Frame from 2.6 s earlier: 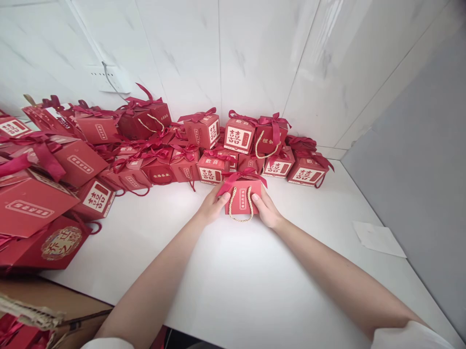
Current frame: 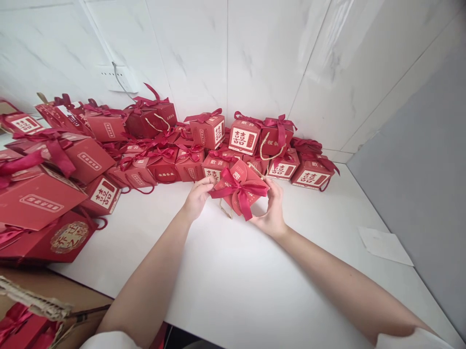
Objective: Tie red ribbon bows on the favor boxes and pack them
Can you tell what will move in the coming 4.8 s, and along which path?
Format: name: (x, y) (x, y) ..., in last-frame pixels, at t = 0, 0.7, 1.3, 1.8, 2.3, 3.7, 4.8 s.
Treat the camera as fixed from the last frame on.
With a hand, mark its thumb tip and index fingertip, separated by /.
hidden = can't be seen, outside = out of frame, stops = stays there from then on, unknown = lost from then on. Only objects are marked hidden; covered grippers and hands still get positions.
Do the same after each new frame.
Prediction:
red favor box with ribbon bow and rope handle: (242, 189) (244, 187) (246, 195) (245, 194) (246, 195) (243, 197) (222, 209)
left hand: (214, 186)/(210, 191) (215, 185)/(215, 189) (230, 196)/(234, 180) (231, 195)/(233, 185) (232, 193)/(234, 183) (234, 213)/(229, 177) (217, 181)/(219, 180)
right hand: (241, 214)/(268, 179) (245, 209)/(265, 176) (260, 193)/(252, 181) (260, 191)/(250, 181) (261, 189)/(250, 181) (245, 224)/(261, 176) (256, 190)/(243, 206)

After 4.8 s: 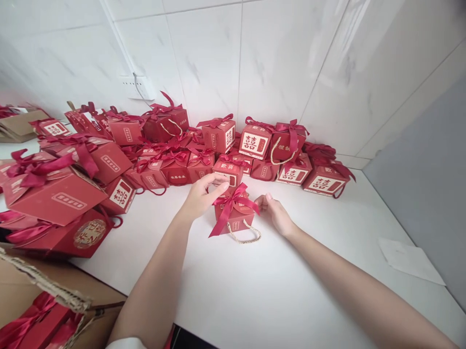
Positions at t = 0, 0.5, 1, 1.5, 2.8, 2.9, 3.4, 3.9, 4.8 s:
left hand: (229, 184)/(230, 183) (238, 198)/(230, 200) (238, 198)/(229, 201) (240, 199)/(229, 202) (239, 204)/(236, 206) (239, 204)/(236, 207) (239, 205)/(237, 207) (240, 204)/(237, 206) (239, 195)/(239, 193)
right hand: (268, 194)/(254, 210) (253, 214)/(258, 231) (253, 242)/(264, 259) (455, 21)/(444, 23) (254, 232)/(244, 213) (253, 232)/(243, 212) (250, 213)/(242, 216) (258, 224)/(240, 217) (264, 223)/(268, 249)

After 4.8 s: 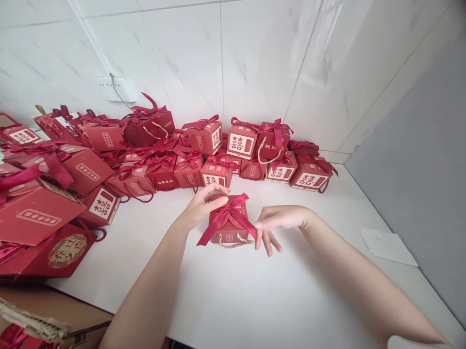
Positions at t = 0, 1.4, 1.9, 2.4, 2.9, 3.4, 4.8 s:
red favor box with ribbon bow and rope handle: (229, 221) (239, 202) (233, 210) (231, 219) (231, 218) (231, 220) (229, 225)
right hand: (254, 226)/(259, 250) (247, 216)/(248, 183) (258, 207)/(250, 190) (219, 254)/(231, 255) (220, 242)/(226, 260) (220, 251)/(219, 262) unknown

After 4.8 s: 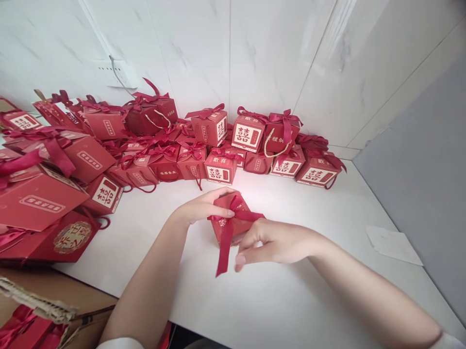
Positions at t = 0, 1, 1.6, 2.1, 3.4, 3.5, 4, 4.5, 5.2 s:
red favor box with ribbon bow and rope handle: (232, 217) (234, 228) (237, 216) (238, 216) (235, 214) (235, 214) (235, 216) (236, 216) (235, 220)
left hand: (237, 214)/(242, 194) (240, 217)/(234, 216) (237, 200)/(237, 203) (237, 207)/(237, 206) (223, 194)/(212, 206) (222, 195)/(213, 206) (220, 198)/(207, 204) (244, 199)/(236, 198) (233, 209)/(235, 206)

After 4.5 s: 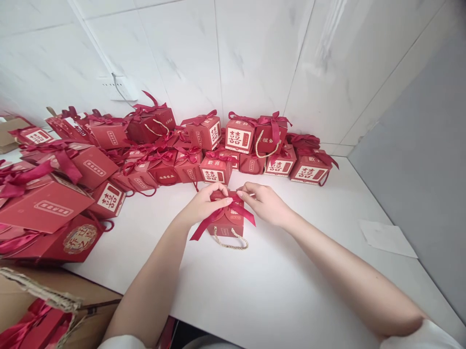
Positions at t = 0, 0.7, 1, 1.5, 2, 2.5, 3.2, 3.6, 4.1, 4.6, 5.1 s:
red favor box with ribbon bow and rope handle: (226, 214) (226, 219) (226, 218) (237, 200) (252, 186) (255, 186) (258, 178) (258, 178) (256, 185) stops
left hand: (233, 198)/(227, 198) (224, 209)/(226, 205) (214, 219)/(227, 187) (228, 223)/(233, 187) (241, 201)/(240, 176) (228, 191)/(228, 185) (222, 192)/(226, 196) (228, 196)/(231, 198) (229, 193)/(236, 182) (241, 193)/(248, 178) (243, 188)/(246, 176)
right hand: (238, 191)/(243, 202) (236, 194)/(242, 203) (241, 201)/(240, 188) (258, 224)/(244, 180) (254, 206)/(269, 178) (256, 204)/(272, 176) (256, 198)/(273, 173) (258, 199)/(274, 174) (262, 201)/(263, 178) (270, 193)/(264, 181) (271, 192)/(265, 184)

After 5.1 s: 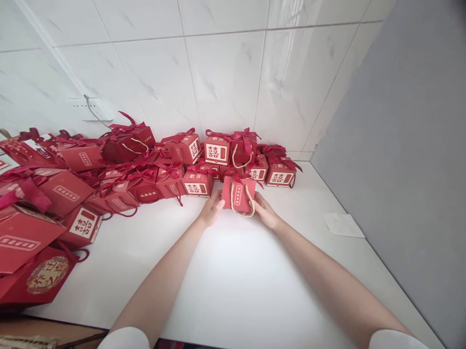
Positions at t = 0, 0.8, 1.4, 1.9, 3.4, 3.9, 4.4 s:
red favor box with ribbon bow and rope handle: (238, 194) (235, 194) (241, 189) stops
left hand: (225, 198)/(228, 187) (224, 205)/(219, 192) (233, 203)/(220, 187) (230, 188)/(233, 178) unknown
right hand: (250, 199)/(245, 193) (249, 198)/(241, 191) (245, 199)/(246, 186) (254, 189)/(247, 186) stops

